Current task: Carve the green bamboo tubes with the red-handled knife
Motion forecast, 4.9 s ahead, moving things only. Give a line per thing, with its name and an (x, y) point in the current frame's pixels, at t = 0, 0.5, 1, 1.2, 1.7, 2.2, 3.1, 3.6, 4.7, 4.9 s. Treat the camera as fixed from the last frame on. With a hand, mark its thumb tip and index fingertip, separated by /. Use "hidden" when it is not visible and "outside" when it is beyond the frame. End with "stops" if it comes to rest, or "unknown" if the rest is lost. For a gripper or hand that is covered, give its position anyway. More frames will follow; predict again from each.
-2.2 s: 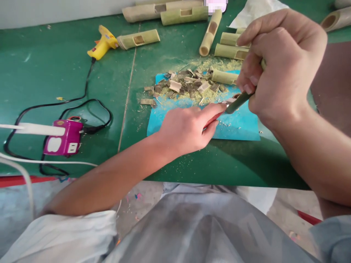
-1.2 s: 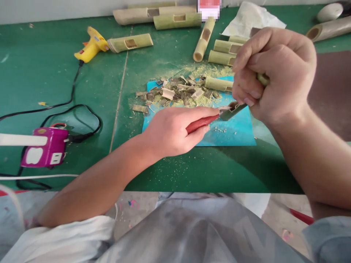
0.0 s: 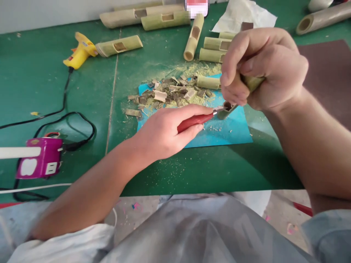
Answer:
red-handled carving knife: (199, 119) (200, 122) (205, 119) (204, 117) (205, 110) (200, 123) (202, 129) (204, 120) (208, 117) (207, 115)
green bamboo tube with a cut notch: (237, 97) (244, 93) (236, 103) (236, 104) (237, 101) (239, 100) (239, 100) (235, 101) (232, 105) (232, 107)
left hand: (200, 127)/(214, 113) (202, 128)/(212, 114) (205, 126)/(215, 111) (203, 124)/(213, 109) (202, 123)/(213, 112) (201, 129)/(212, 114) (203, 132)/(211, 116) (205, 126)/(212, 112) (207, 123)/(215, 109) (207, 121)/(215, 106)
right hand: (243, 77)/(232, 81) (241, 67)/(229, 73) (231, 51)/(230, 72) (228, 49)/(233, 77) (227, 47)/(230, 73) (230, 44)/(230, 75) (237, 67)/(243, 66) (239, 68)/(241, 67) (242, 71)/(239, 71) (240, 70)/(240, 75)

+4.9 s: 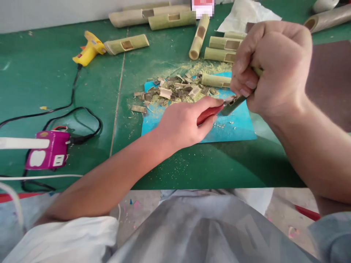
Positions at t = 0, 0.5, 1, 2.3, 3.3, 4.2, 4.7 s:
red-handled carving knife: (212, 112) (211, 107) (213, 105) (203, 105) (206, 108) (204, 97) (204, 96)
green bamboo tube with a cut notch: (238, 102) (237, 100) (246, 91) (251, 88) (254, 90) (251, 91) (251, 93)
left hand: (211, 117)/(220, 103) (211, 114)/(222, 99) (211, 114)/(223, 93) (208, 115)/(209, 98) (214, 114)/(215, 95) (217, 105)/(209, 88) (217, 106)/(210, 90)
right hand: (247, 66)/(247, 69) (257, 72)/(257, 70) (263, 46)/(270, 46) (248, 43)/(248, 49) (244, 26)/(240, 62) (240, 19)/(240, 53) (232, 25)/(234, 62)

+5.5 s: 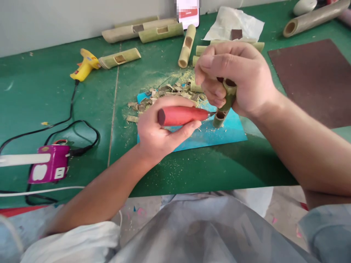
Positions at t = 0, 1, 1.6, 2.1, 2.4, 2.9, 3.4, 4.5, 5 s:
red-handled carving knife: (185, 115) (197, 119) (201, 122) (191, 116) (187, 115) (197, 119) (191, 121) (196, 120) (190, 133)
green bamboo tube with a cut notch: (226, 103) (234, 98) (234, 98) (232, 97) (230, 96) (232, 93) (230, 94) (221, 98) (215, 102)
left hand: (198, 122)/(190, 106) (203, 119)/(209, 114) (209, 126)/(215, 117) (185, 121)/(196, 109) (184, 122)/(196, 108) (186, 123)/(201, 113) (193, 128)/(206, 114) (187, 128)/(196, 116) (191, 137)/(201, 116)
right hand: (203, 49)/(208, 83) (215, 14)/(213, 86) outside/(227, 79) (217, 48)/(221, 83) (215, 68)/(215, 78) (218, 69)/(211, 87) (205, 62)/(207, 81) (216, 65)/(218, 74) (206, 63)/(204, 75)

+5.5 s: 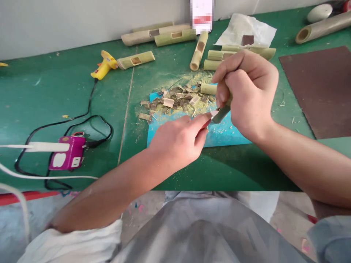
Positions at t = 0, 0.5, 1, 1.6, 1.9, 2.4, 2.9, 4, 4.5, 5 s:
red-handled carving knife: (206, 123) (206, 121) (202, 119) (202, 120) (197, 121) (200, 120) (197, 120) (199, 113) (198, 119) (201, 119)
green bamboo tube with a cut notch: (224, 110) (219, 115) (217, 116) (218, 115) (217, 113) (218, 115) stops
left hand: (204, 128)/(210, 117) (203, 126)/(210, 115) (202, 124)/(210, 113) (201, 123)/(211, 114) (198, 125)/(207, 114) (201, 124)/(208, 112) (199, 125)/(208, 112) (201, 119)/(210, 106) (201, 125)/(209, 114) (202, 123)/(210, 112)
right hand: (220, 76)/(222, 85) (216, 70)/(227, 86) (220, 76)/(226, 87) (218, 70)/(227, 87) (213, 66)/(226, 88) (225, 78)/(223, 89) (227, 77)/(226, 86) (229, 89)/(224, 90) (225, 82)/(225, 92) (226, 86)/(226, 93)

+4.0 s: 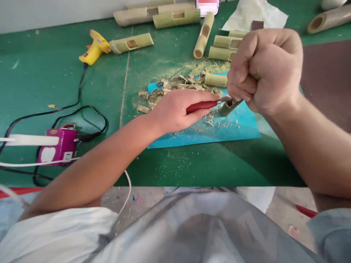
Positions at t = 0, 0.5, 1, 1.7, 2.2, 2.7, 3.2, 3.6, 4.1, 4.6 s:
left hand: (207, 112)/(217, 98) (208, 118)/(216, 107) (208, 116)/(217, 104) (204, 113)/(212, 102) (210, 113)/(220, 99) (206, 108)/(215, 97) (210, 108)/(218, 98) (207, 109)/(215, 101) (209, 108)/(217, 99) (210, 107)/(214, 98)
right hand: (245, 77)/(244, 77) (242, 68)/(245, 79) (242, 73)/(246, 80) (244, 79)/(245, 81) (242, 76)/(245, 80) (247, 81)/(248, 81) (248, 79)/(249, 79) (245, 78)/(250, 82) (244, 77)/(251, 84) (243, 72)/(253, 81)

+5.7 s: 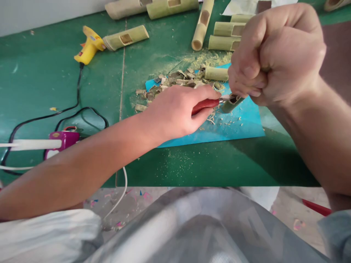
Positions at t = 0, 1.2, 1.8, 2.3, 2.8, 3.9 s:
red-handled carving knife: hidden (191, 101) (198, 95) (215, 105) (214, 109) (209, 108)
green bamboo tube with a cut notch: (234, 101) (243, 89) (264, 89) (265, 92) (280, 73) (263, 81)
right hand: (251, 69)/(254, 74) (261, 66)/(249, 62) outside outside unknown

